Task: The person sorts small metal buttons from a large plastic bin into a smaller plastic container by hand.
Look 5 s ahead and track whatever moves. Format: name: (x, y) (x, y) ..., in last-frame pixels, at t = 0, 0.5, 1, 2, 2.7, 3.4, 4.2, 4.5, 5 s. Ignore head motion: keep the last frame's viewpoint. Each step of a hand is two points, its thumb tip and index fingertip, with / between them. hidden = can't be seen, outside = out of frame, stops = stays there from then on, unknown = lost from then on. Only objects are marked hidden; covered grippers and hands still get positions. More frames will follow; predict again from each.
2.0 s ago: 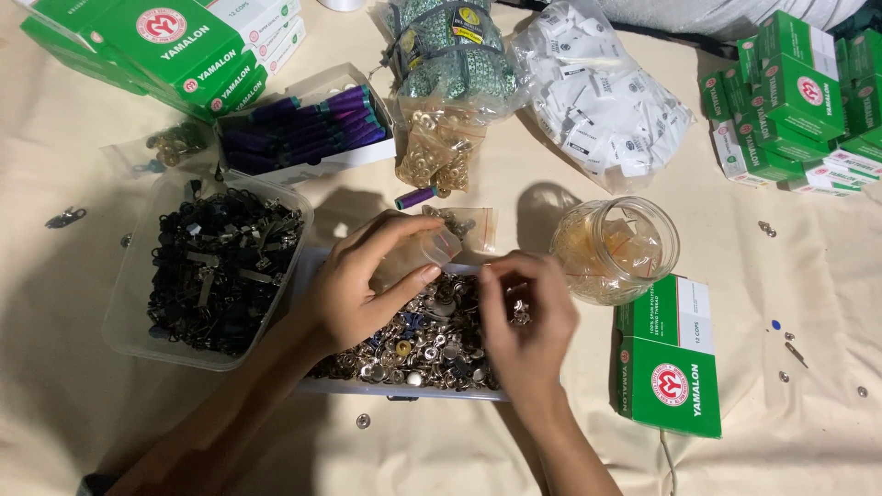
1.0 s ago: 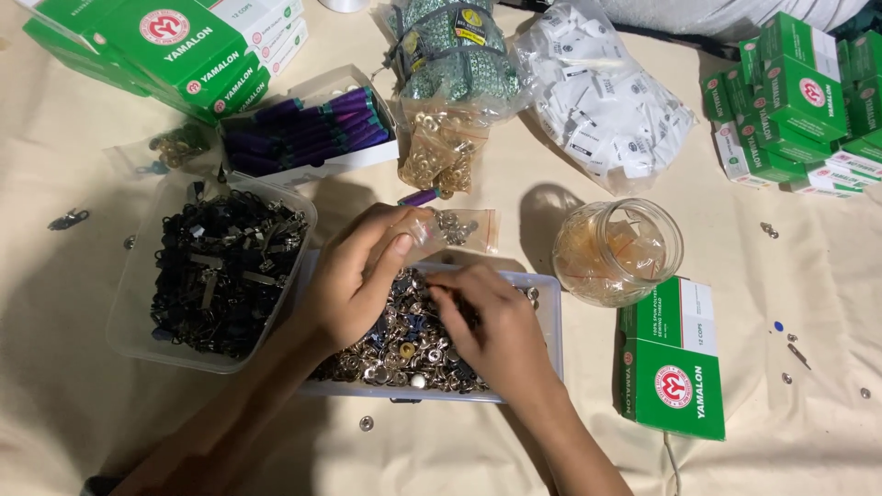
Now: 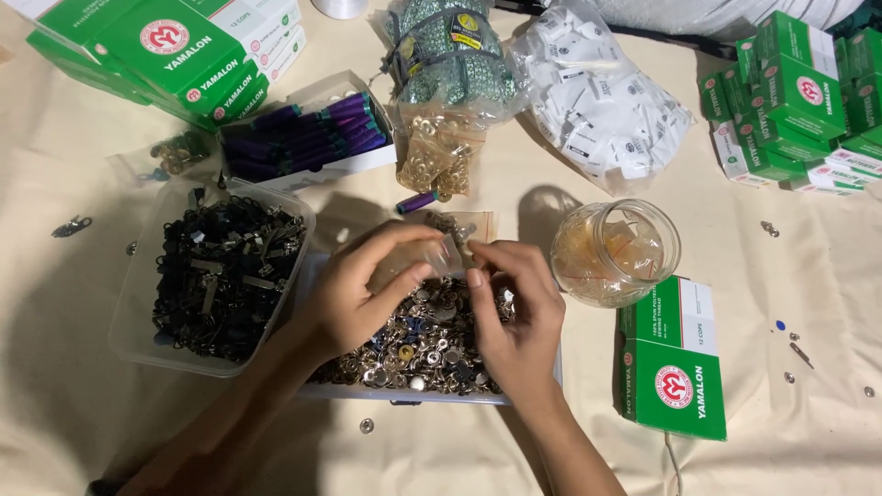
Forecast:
small clear zip bag: (420, 262) (399, 238) (395, 237) (392, 242) (386, 237) (391, 252) (400, 253) (394, 247) (409, 266)
left hand: (422, 267)/(439, 234) (369, 223)/(399, 204) (375, 227)/(390, 205) (385, 232)/(397, 205) (376, 229)/(391, 206) (382, 232)/(398, 216) (401, 243)/(403, 224) (421, 255)/(413, 203) (425, 264)/(438, 235)
right hand: (475, 267)/(470, 243) (422, 305)/(417, 296) (417, 305)/(408, 293) (443, 298)/(437, 286) (433, 307)/(425, 298) (407, 301)/(396, 299) (404, 295)/(396, 287) (443, 276)/(432, 267) (466, 282)/(454, 278)

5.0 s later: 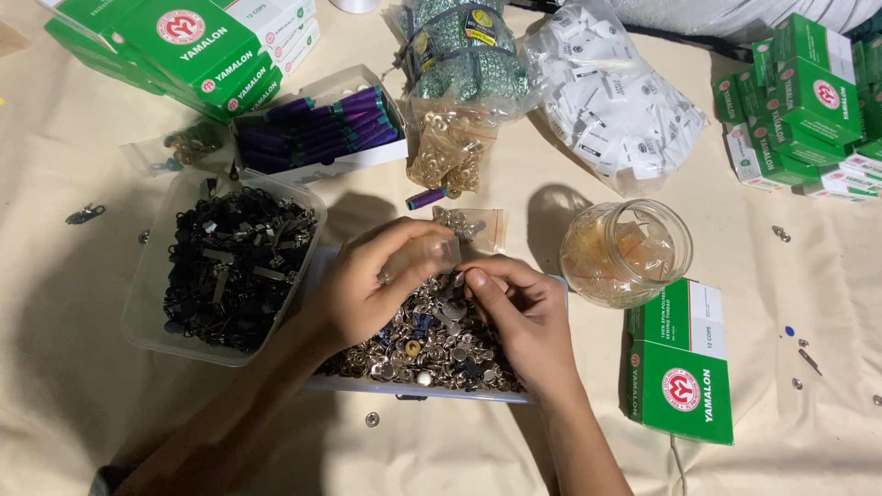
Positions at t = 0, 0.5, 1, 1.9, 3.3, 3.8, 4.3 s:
small clear zip bag: (420, 259) (413, 264) (432, 280) (376, 230) (381, 225) (392, 230) (385, 226)
small metal button: (460, 277) (472, 268) (479, 269) hidden hidden hidden hidden
left hand: (436, 257)/(449, 228) (437, 277)/(448, 243) (448, 307)/(465, 262) (370, 207)/(391, 185) (413, 237)/(389, 172) (420, 235)/(415, 194) (416, 232)/(399, 176)
right hand: (476, 277)/(464, 272) (483, 263)/(470, 263) (495, 264)/(487, 260) (423, 308)/(418, 291) (395, 312)/(395, 298) (405, 314)/(399, 305) (409, 306)/(397, 299)

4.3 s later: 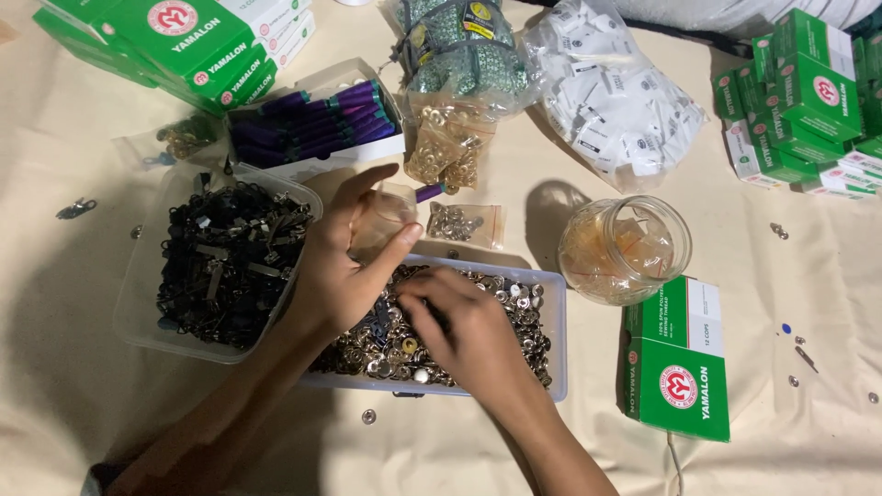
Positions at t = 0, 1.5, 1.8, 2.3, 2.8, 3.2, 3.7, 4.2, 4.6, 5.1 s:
small clear zip bag: (382, 222) (342, 203) (343, 206) (403, 256) (409, 268) (410, 271) (416, 273) (428, 287) (399, 263) (378, 228)
small metal button: hidden hidden hidden (444, 277) (452, 284) (454, 285) (466, 284) hidden hidden hidden
left hand: (413, 227)/(396, 171) (323, 199)/(343, 154) (325, 198)/(345, 159) (437, 292)/(443, 226) (441, 284)/(450, 247) (443, 289)/(452, 252) (445, 296)/(456, 247) (455, 320)/(459, 269) (410, 248)/(446, 227) (358, 218)/(402, 182)
right hand: (407, 302)/(393, 296) (404, 291)/(393, 286) (368, 299)/(368, 284) (452, 281)/(447, 265) (455, 295)/(449, 274) (464, 293)/(461, 273) (479, 287)/(478, 272) (477, 292)/(472, 279) (493, 284)/(493, 274) (408, 331)/(403, 303)

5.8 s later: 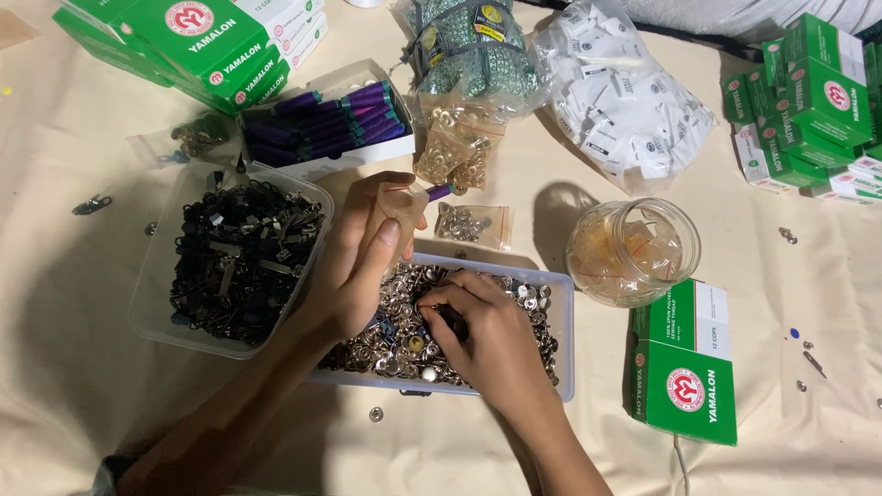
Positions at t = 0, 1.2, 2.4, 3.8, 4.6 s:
small clear zip bag: (397, 219) (404, 226) (440, 270) (424, 266) (421, 257)
left hand: (389, 223)/(413, 188) (407, 231)/(416, 185) (464, 301)/(468, 242) (459, 294)/(429, 265) (405, 255)/(450, 235)
right hand: (428, 308)/(421, 304) (411, 313)/(407, 305) (504, 289)/(490, 265) (474, 318)/(464, 298) (535, 294)/(522, 294)

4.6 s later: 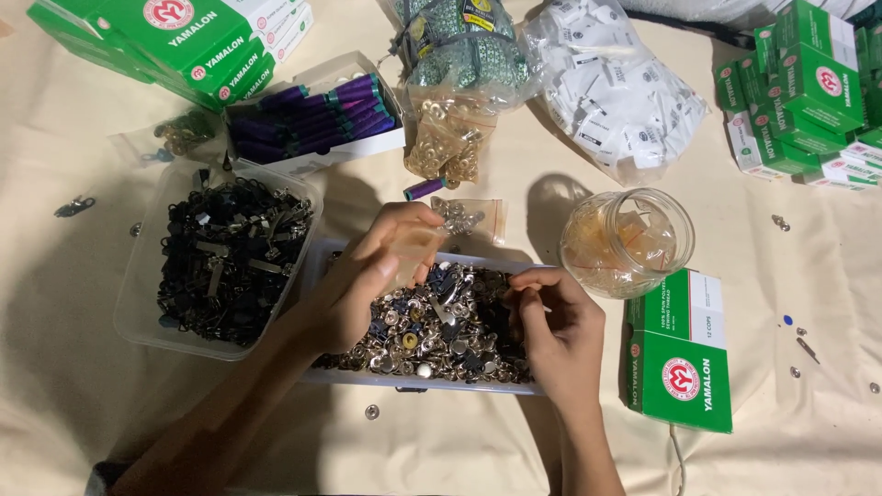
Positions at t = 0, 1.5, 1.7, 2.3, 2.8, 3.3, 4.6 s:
small clear zip bag: (411, 254) (366, 210) (394, 228) (424, 262) (426, 267) (428, 276) (402, 239)
small metal button: hidden hidden hidden (451, 289) (469, 281) hidden hidden
left hand: (394, 252)/(440, 231) (363, 206)/(380, 165) (394, 231)/(407, 185) (441, 280)/(460, 234) (451, 290)/(458, 237) (458, 303)/(462, 251) (426, 249)/(424, 203)
right hand: (528, 288)/(516, 288) (392, 308)/(381, 301) (429, 299)/(425, 282) (457, 297)/(444, 278) (472, 290)/(471, 277) (472, 287)/(465, 261) (428, 308)/(422, 289)

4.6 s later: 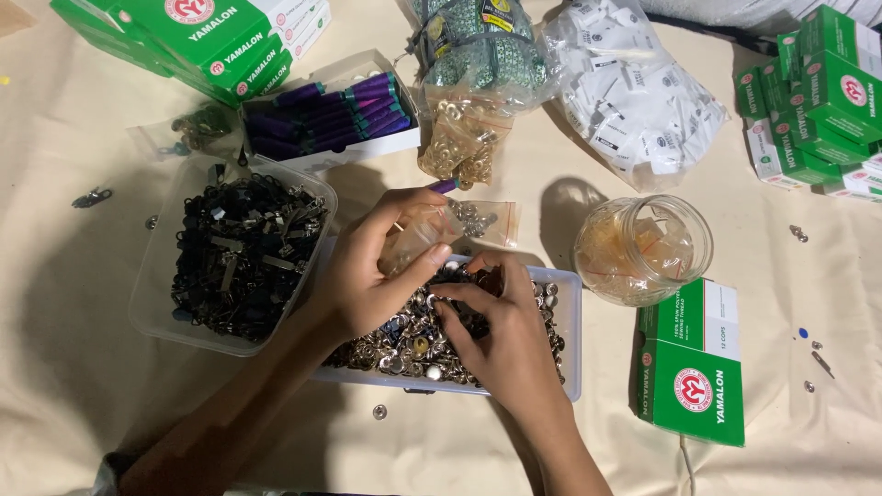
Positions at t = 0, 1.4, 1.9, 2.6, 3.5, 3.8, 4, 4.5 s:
small clear zip bag: (418, 238) (397, 216) (364, 218) (371, 214) (370, 215) (382, 213) (379, 212) (368, 210)
left hand: (441, 250)/(440, 202) (391, 214)/(427, 192) (341, 214)/(394, 176) (345, 212)/(388, 166) (355, 208)/(393, 186) (371, 210)/(402, 195) (369, 208)/(390, 171) (359, 212)/(375, 167)
right hand: (440, 308)/(434, 290) (418, 324)/(412, 286) (444, 330)/(442, 301) (389, 303)/(390, 292) (403, 313)/(383, 306) (382, 327)/(379, 314) (381, 310)/(382, 313) (370, 319)/(370, 315)

